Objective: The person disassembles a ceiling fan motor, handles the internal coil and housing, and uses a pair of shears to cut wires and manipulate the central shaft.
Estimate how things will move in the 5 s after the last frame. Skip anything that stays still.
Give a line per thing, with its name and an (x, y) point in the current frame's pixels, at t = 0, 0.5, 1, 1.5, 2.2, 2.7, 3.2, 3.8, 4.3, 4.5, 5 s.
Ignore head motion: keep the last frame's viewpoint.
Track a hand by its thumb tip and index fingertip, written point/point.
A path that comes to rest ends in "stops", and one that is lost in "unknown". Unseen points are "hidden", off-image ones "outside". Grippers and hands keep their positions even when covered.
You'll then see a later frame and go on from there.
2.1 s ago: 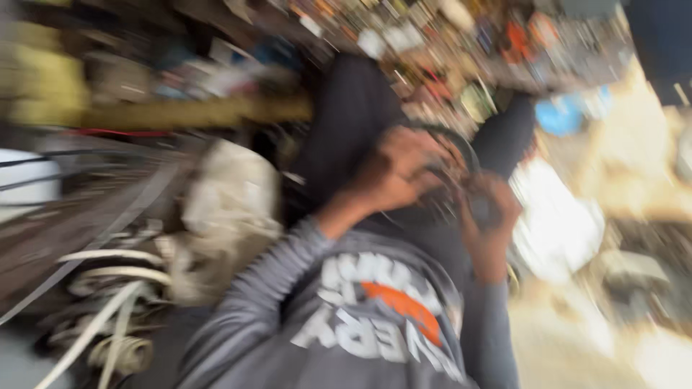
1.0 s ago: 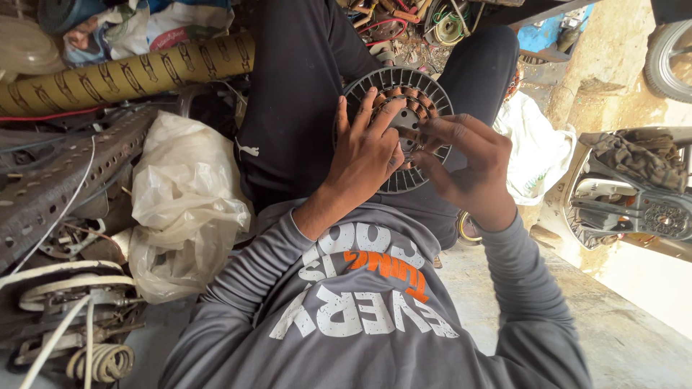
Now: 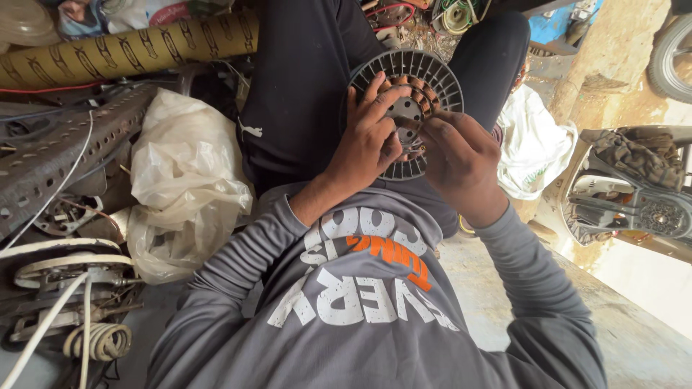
fan motor stator with copper coils and shaft: (403, 111) (411, 116) (420, 108) (424, 112) (423, 113) (427, 126) (426, 127) (436, 107) stops
orange-handled scissors: outside outside outside outside outside outside (492, 55) (468, 207) (434, 166) (435, 164) (433, 173)
left hand: (397, 135)/(386, 141) (401, 139)/(391, 144) (398, 125)/(400, 125) (434, 136)/(437, 125) (431, 141)/(435, 131) (418, 152)/(419, 147) (423, 142)/(420, 142) (440, 131)/(441, 127) (433, 136)/(439, 128) (431, 135)/(439, 131) (427, 136)/(434, 136)
right hand: (427, 130)/(427, 124) (431, 149)/(436, 138) (404, 146)/(414, 137) (416, 144)/(423, 133) (414, 144)/(416, 143) outside outside (471, 226)/(446, 215) (423, 180)/(416, 171) (421, 179)/(417, 174) (413, 188)/(414, 186)

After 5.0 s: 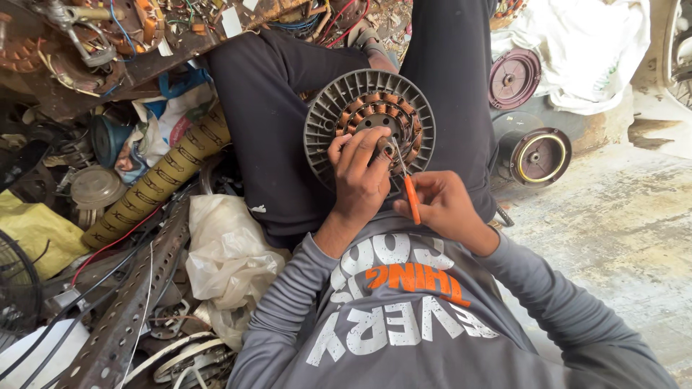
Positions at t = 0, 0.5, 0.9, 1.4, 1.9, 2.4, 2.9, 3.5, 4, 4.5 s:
orange-handled scissors: (409, 184) (409, 177) (412, 173) (440, 167) (428, 207) (422, 199) (405, 182) (409, 183) stops
right hand: (395, 207)/(398, 202) (400, 199)/(401, 200) (409, 196)/(415, 201) (429, 198)/(431, 191) (448, 230)/(424, 235) (429, 216)/(409, 223) (382, 210)/(401, 198) (391, 211)/(404, 202) (388, 208)/(399, 199) (395, 205)/(411, 203)

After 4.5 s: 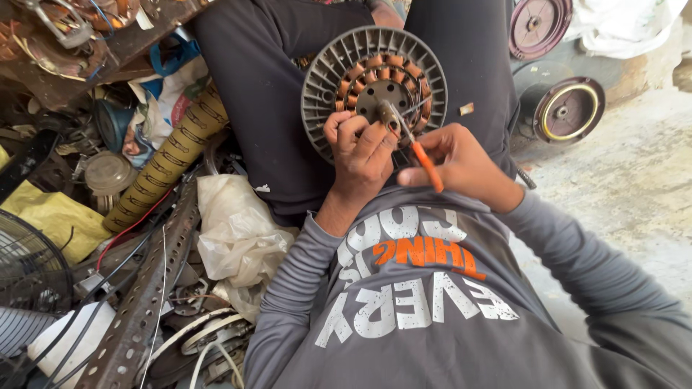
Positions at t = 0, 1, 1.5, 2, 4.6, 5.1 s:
left hand: (392, 134)/(397, 127) (398, 128)/(394, 118) (400, 129)/(374, 60) (393, 120)/(391, 82) (394, 145)/(398, 139) (397, 140)/(384, 132)
right hand: (403, 181)/(421, 178) (411, 190)/(437, 176) (421, 196)/(438, 186) (423, 188)/(421, 172) unknown

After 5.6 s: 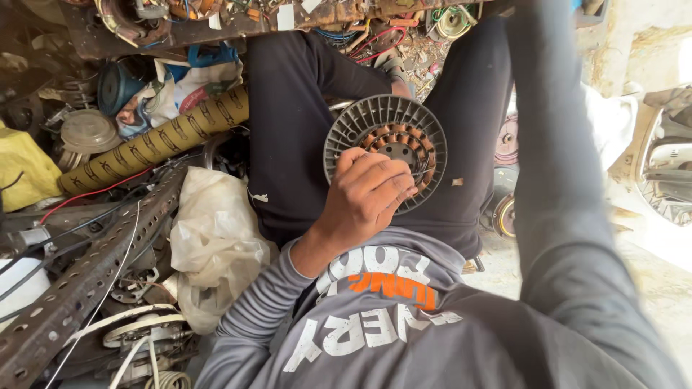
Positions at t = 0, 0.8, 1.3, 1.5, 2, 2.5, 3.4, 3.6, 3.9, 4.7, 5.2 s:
fan motor stator with copper coils and shaft: (397, 162) (401, 156) (406, 154) (410, 150) (411, 151) (416, 153) (420, 146) (419, 149) (418, 155) (388, 152) (384, 133)
left hand: (416, 189)/(411, 181) (162, 147)/(132, 143) (422, 185)/(416, 170) (424, 178)/(421, 168) (426, 174)/(423, 161) (429, 171)/(423, 162) (428, 166)/(421, 163) (428, 173)/(421, 170) (239, 165)/(225, 154) (407, 177)/(410, 157) (397, 175)/(386, 163)

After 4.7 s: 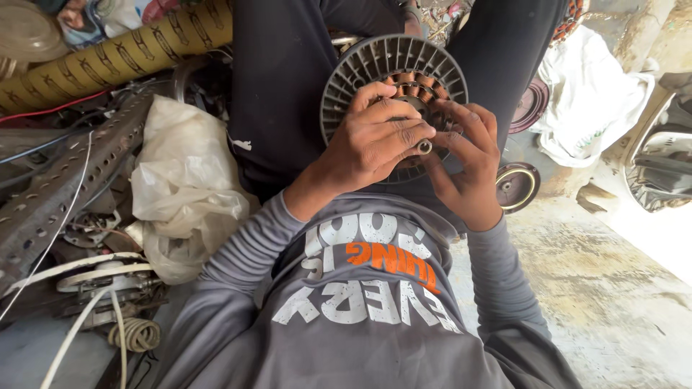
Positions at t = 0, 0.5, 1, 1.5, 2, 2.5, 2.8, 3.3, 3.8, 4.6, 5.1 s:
fan motor stator with copper coils and shaft: (407, 117) (405, 92) (401, 98) (400, 100) (403, 99) (410, 101) (407, 99) (407, 96) stops
left hand: (427, 149)/(434, 127) (414, 145)/(403, 129) (407, 140)/(403, 134) (388, 142)/(384, 129) (340, 124)/(333, 120) (369, 147)/(363, 141) (383, 163)/(380, 156) (374, 152)/(376, 149) (373, 144)/(364, 134) (400, 152)/(395, 143) (327, 118)/(317, 112)
right hand: (424, 155)/(428, 135) (438, 141)/(447, 124) (425, 144)/(428, 133) (428, 142)/(430, 132) (427, 145)/(434, 133) (414, 152)/(423, 140) (404, 163)/(416, 151) (419, 157)/(424, 156) (428, 143)/(434, 133) (451, 138)/(459, 131) (437, 142)/(449, 130)

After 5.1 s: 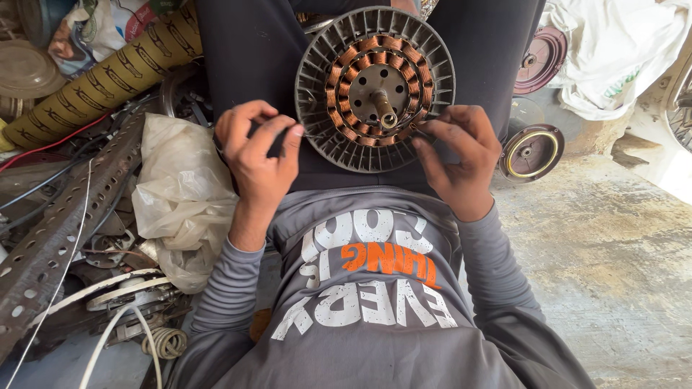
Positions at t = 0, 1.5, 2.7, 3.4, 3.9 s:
fan motor stator with copper coils and shaft: (379, 91) (397, 120) (362, 112) (369, 121) (369, 124)
left hand: (301, 127)/(290, 123) (360, 64)/(378, 57) (331, 88)/(347, 98) (339, 94)/(354, 92) (350, 118)/(347, 64)
right hand: (420, 138)/(429, 125) (444, 120)/(439, 77) (399, 103)/(433, 61) (407, 117)/(442, 72) (411, 120)/(446, 75)

